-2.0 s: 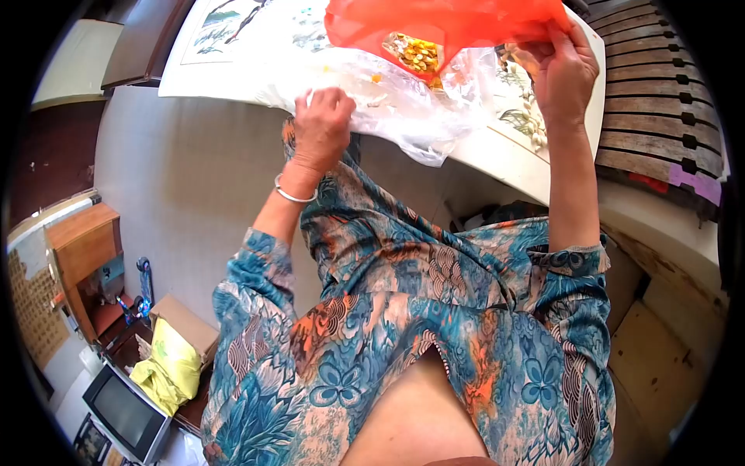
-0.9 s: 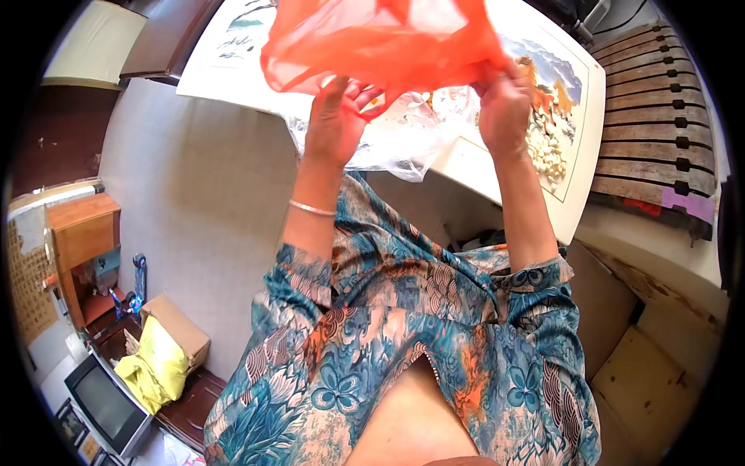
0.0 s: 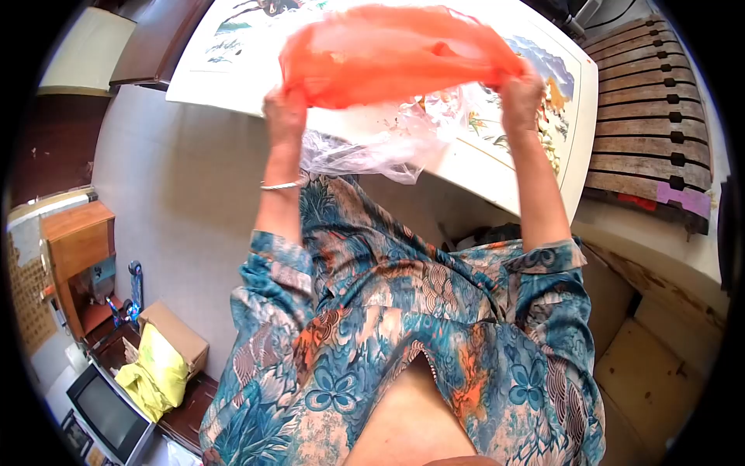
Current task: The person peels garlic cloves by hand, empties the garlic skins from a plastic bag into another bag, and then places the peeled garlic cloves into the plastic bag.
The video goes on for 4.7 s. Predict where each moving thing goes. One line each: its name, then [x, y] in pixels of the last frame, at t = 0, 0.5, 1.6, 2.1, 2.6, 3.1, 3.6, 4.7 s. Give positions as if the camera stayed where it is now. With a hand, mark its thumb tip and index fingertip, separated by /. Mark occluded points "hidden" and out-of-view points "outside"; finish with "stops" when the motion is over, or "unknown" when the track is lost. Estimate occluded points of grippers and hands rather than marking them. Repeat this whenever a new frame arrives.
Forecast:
red plastic bag: [396, 56] [401, 66] [326, 115] [348, 148] [332, 109] [422, 175] [461, 228] [449, 235]
left hand: [307, 82]/[318, 84] [320, 86]/[312, 89] [292, 97]/[303, 83] [308, 117]/[326, 96] [250, 58]/[271, 35] [363, 173]/[391, 139] [448, 192]/[456, 192] [442, 200]/[449, 190]
right hand: [496, 64]/[494, 57] [492, 68]/[487, 62] [374, 243]/[353, 224] [420, 108]/[408, 106] [416, 134]/[409, 148] [548, 176]/[534, 144] [508, 232]/[489, 212] [442, 265]/[438, 252]

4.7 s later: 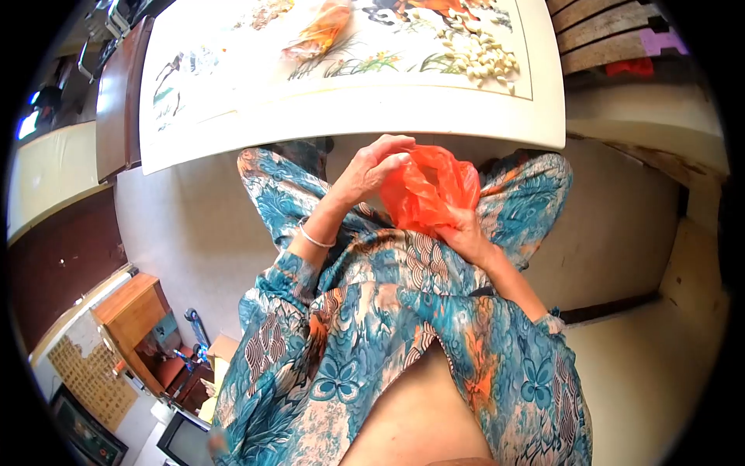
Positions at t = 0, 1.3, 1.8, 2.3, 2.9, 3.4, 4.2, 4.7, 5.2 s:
red plastic bag: [428, 189] [430, 154] [291, 26] outside [285, 19] [320, 34] [329, 98] [387, 86] [387, 89]
left hand: [403, 155]/[411, 142] [402, 134]/[420, 130] [194, 36]/outside [202, 7]/[174, 19] [304, 30]/[313, 24] [296, 61]/[315, 45] [309, 58]/[292, 52] [371, 56]/[365, 55] [357, 30]/[356, 32]
right hand: [434, 222]/[425, 210] [455, 142]/[445, 129] outside unknown

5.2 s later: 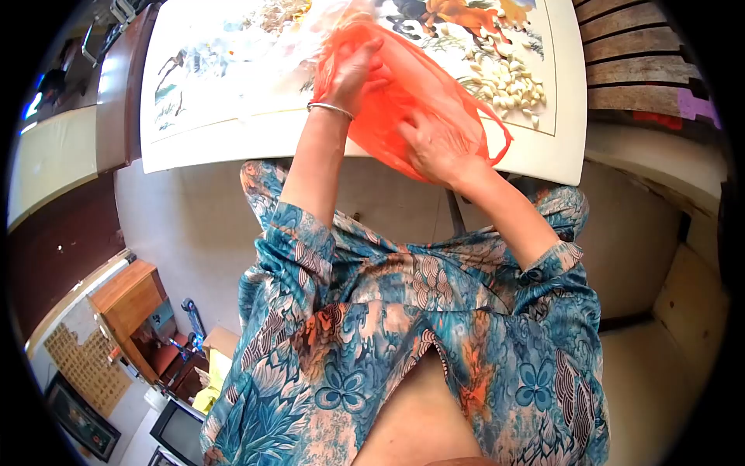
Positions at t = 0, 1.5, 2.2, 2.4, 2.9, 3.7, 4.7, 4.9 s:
red plastic bag: [402, 103] [413, 85] [465, 77] [465, 77] [420, 109] [427, 100] stops
handful of peeled garlic cloves: [508, 82] [517, 69] [516, 56] [526, 51] [426, 57] [434, 86] stops
left hand: [377, 41]/[374, 41] [421, 72]/[398, 47] [424, 85]/[452, 59] [378, 60]/[399, 33] [369, 45]/[382, 12] [391, 88]/[382, 68] [395, 86]/[382, 61] [395, 85]/[384, 59]
right hand: [414, 145]/[407, 132] [502, 66]/[505, 53] [505, 52]/[505, 45] [515, 42]/[514, 39] [405, 50]/[395, 39] [551, 48]/[550, 36] [499, 63]/[498, 52] [519, 48]/[520, 29]

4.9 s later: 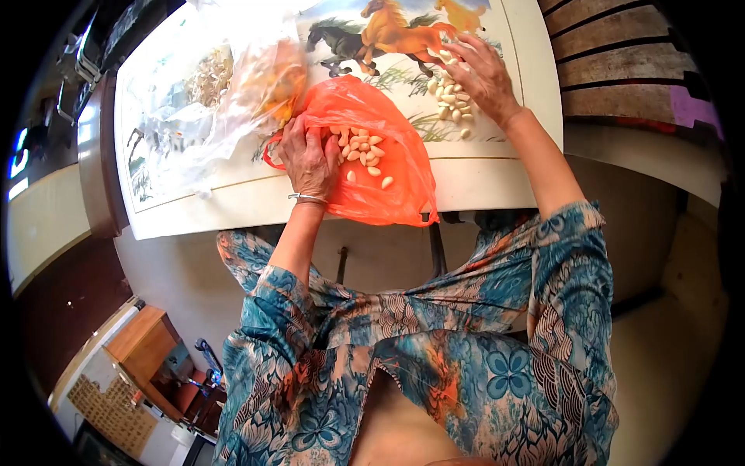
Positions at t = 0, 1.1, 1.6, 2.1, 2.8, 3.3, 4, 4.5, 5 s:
handful of peeled garlic cloves: [454, 91] [465, 82] [351, 150] [365, 159] [365, 159] hidden hidden hidden hidden
handful of peeled garlic cloves: hidden hidden [471, 103] [471, 103] [466, 99] [453, 75] hidden hidden hidden
right hand: [448, 71]/[447, 50] [442, 65]/[450, 67] [330, 154]/[333, 141] [489, 75]/[488, 61] [448, 89]/[460, 91] [424, 75]/[442, 90] [447, 89]/[445, 75] [449, 120]/[448, 114] [464, 121]/[464, 112]

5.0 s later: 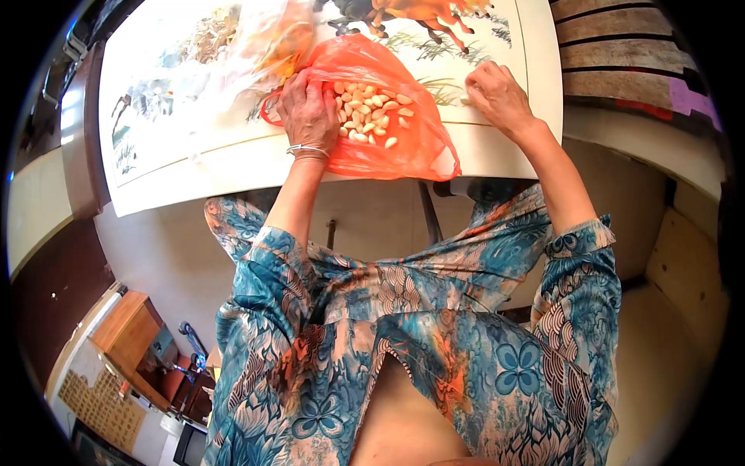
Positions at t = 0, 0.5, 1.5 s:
left hand: [329, 91]/[318, 76] [329, 91]/[320, 74] [444, 181]/[455, 183]
right hand: [474, 90]/[474, 81] [457, 92]/[465, 73] [473, 105]/[476, 100]

